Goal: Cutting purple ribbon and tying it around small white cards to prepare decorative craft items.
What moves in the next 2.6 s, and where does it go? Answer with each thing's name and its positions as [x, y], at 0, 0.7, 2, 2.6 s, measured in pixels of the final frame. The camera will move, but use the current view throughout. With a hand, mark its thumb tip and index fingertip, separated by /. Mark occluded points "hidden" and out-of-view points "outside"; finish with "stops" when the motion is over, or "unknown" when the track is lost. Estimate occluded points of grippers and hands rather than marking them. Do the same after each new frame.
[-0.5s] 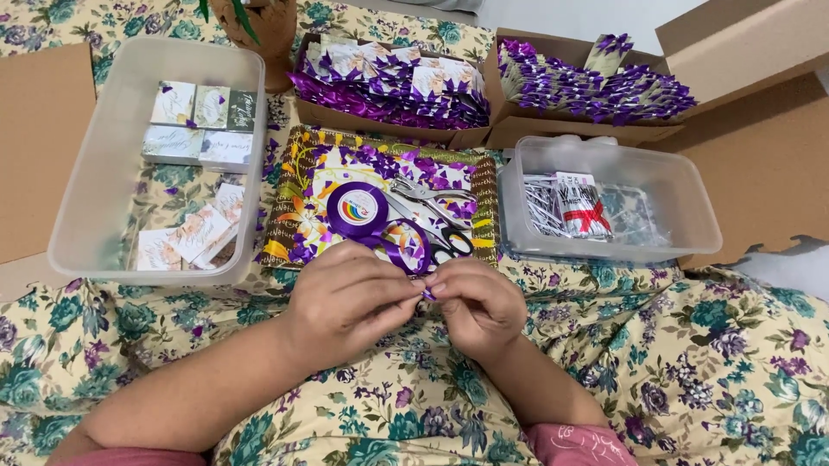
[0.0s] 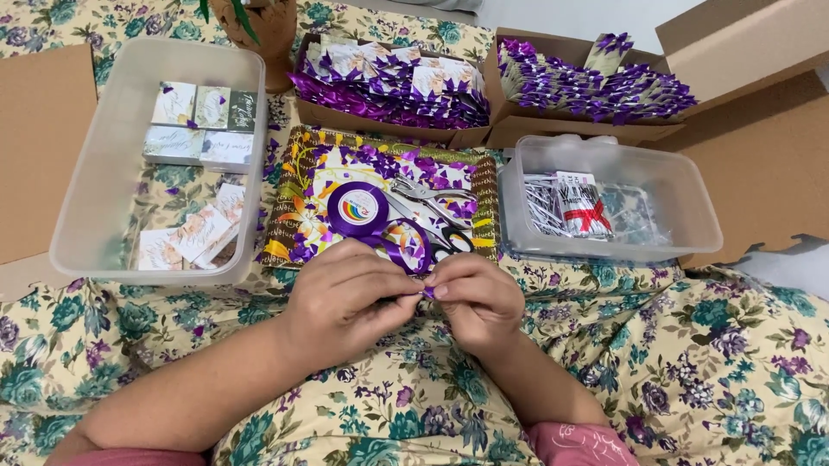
small purple ribbon bow with silver twist tie: [429, 293] [425, 295] [417, 278] [423, 278]
left hand: [414, 288]/[418, 288] [417, 288]/[423, 286] [399, 263]/[409, 270] [404, 291]/[408, 285]
right hand: [432, 290]/[432, 294] [434, 288]/[425, 297] [425, 284]/[432, 268] [421, 283]/[426, 269]

